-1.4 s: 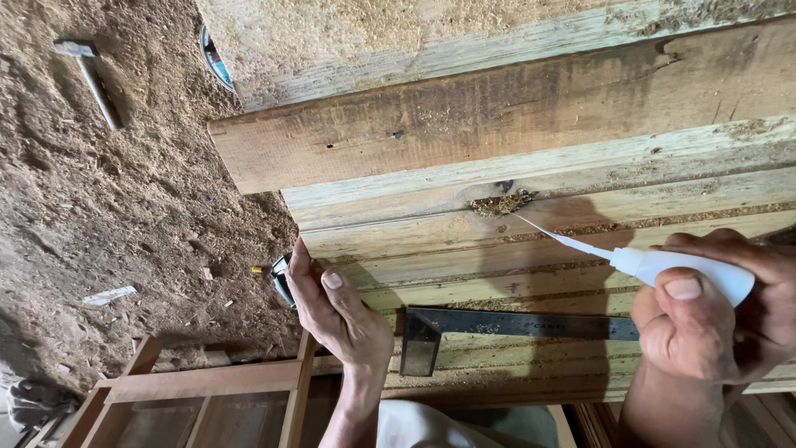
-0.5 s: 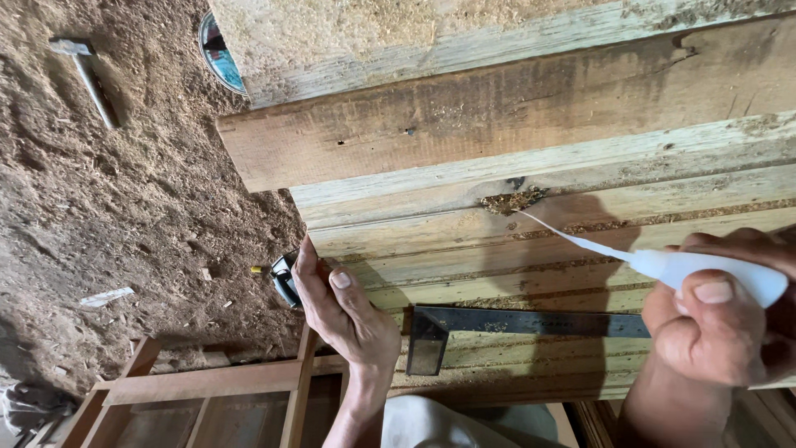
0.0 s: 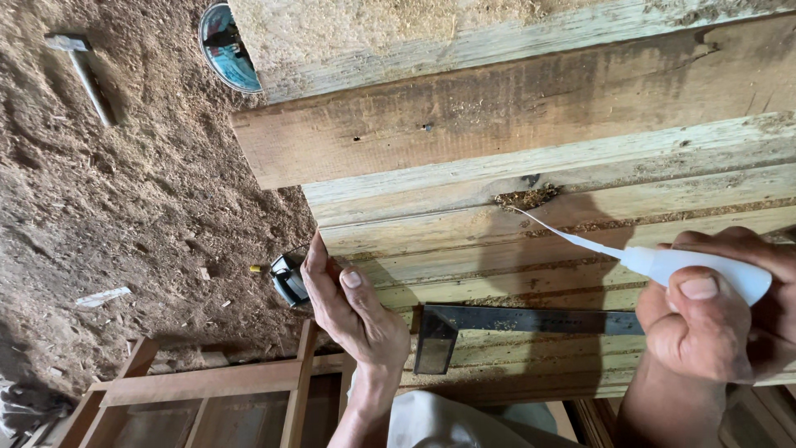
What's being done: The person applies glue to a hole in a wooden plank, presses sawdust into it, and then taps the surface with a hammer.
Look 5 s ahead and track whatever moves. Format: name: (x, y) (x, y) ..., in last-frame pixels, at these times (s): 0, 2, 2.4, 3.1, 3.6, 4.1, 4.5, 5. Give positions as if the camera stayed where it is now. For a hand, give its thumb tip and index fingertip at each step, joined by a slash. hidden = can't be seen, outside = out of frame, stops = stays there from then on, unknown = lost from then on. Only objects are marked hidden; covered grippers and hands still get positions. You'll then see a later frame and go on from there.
white glue bottle with long nozzle: (674, 266) (246, 307) (114, 213) (165, 82) (153, 68) (148, 76) stops
hammer with dark head and wooden handle: hidden outside (742, 359) (582, 321) (551, 306) (564, 308) (550, 289) (534, 286)
left hand: (348, 283)/(322, 240) (238, 331)/(240, 294) (95, 226)/(125, 199) (232, 75)/(206, 60) (227, 60)/(205, 71) (220, 61)/(198, 68) (218, 63)/(202, 75) (218, 64)/(199, 76)
right hand: (695, 273)/(693, 279) outside (740, 387)/(737, 345) (535, 355)/(538, 343) (518, 341)/(521, 330) (529, 340)/(546, 311) (525, 334)/(557, 302) (511, 333)/(523, 318)

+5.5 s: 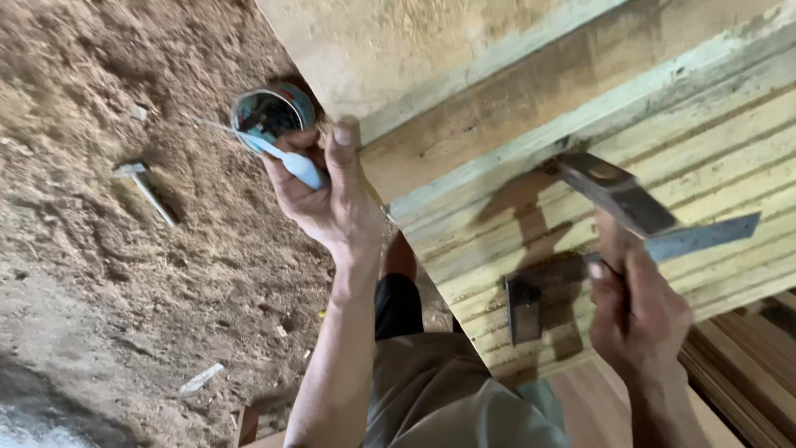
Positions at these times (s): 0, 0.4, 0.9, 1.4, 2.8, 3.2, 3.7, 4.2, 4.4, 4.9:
white glue bottle with long nozzle: (294, 163) (297, 162) (302, 166) (301, 259) (713, 237) (714, 231) (714, 232) (719, 234) (724, 236) (709, 239)
hammer with dark head and wooden handle: (614, 231) (631, 223) (647, 228) (775, 176) hidden hidden hidden hidden hidden (741, 245)
left hand: (337, 135)/(319, 148) (338, 139)/(315, 150) (343, 145)/(325, 153) (309, 249)/(321, 238) (466, 290)/(411, 268) (464, 290)/(411, 269) (465, 288)/(411, 267) (464, 285)/(414, 265) (463, 284)/(413, 264) (462, 296)/(416, 278)
right hand: (609, 272)/(615, 248) (620, 270)/(626, 244) (638, 270)/(637, 251) (716, 221)/(724, 209) (723, 244)/(725, 246) (721, 243)/(722, 256) (724, 234)/(718, 207) (724, 223)/(720, 219) (740, 241)/(736, 233) (711, 259)/(725, 263)

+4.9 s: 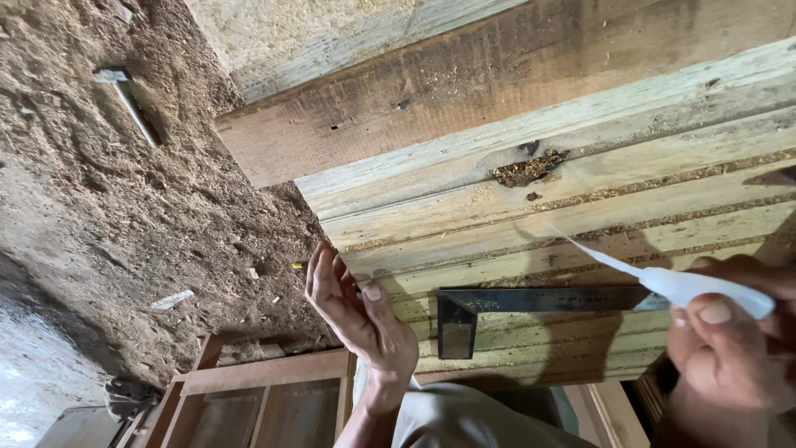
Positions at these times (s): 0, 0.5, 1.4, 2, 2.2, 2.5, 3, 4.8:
white glue bottle with long nozzle: (690, 289) (589, 313) (181, 326) (136, 298) (134, 290) (140, 270) (160, 253) (150, 231)
hammer with dark head and wooden handle: (786, 230) (786, 230) (786, 230) (786, 230) (786, 230) (786, 230) (786, 230) (670, 303)
left hand: (367, 297)/(325, 263) (371, 298)/(342, 271) (168, 354)/(177, 325) (123, 321)/(125, 299) (115, 313)/(140, 289) (111, 293)/(154, 263) (141, 272)/(161, 251) (127, 252)/(139, 227)
right hand: (686, 311)/(698, 321) (589, 350)/(603, 315) (393, 250)/(397, 241) (356, 240)/(360, 257) (354, 242)/(359, 266) (381, 259)/(372, 253) (557, 209)/(569, 214) (634, 339)/(637, 340)

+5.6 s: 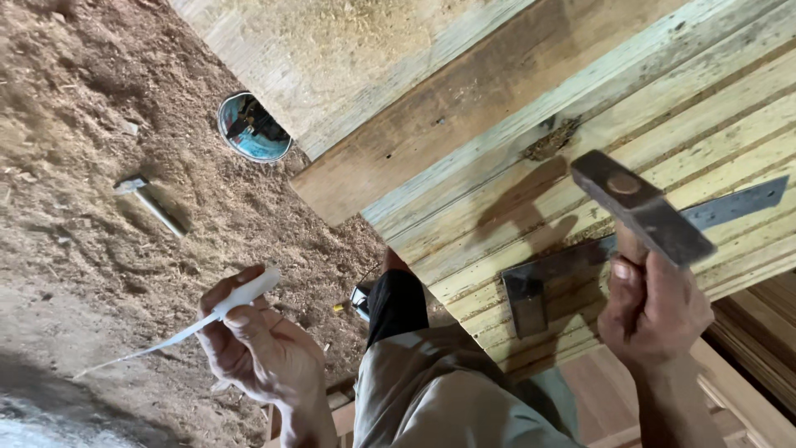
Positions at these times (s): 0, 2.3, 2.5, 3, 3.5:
white glue bottle with long nozzle: (241, 295) outside (345, 173) (243, 256) (302, 40)
left hand: (235, 319)/(229, 299) (471, 3)/outside (372, 187)/(333, 175) (260, 278)/(216, 269) (347, 58)/(321, 21)

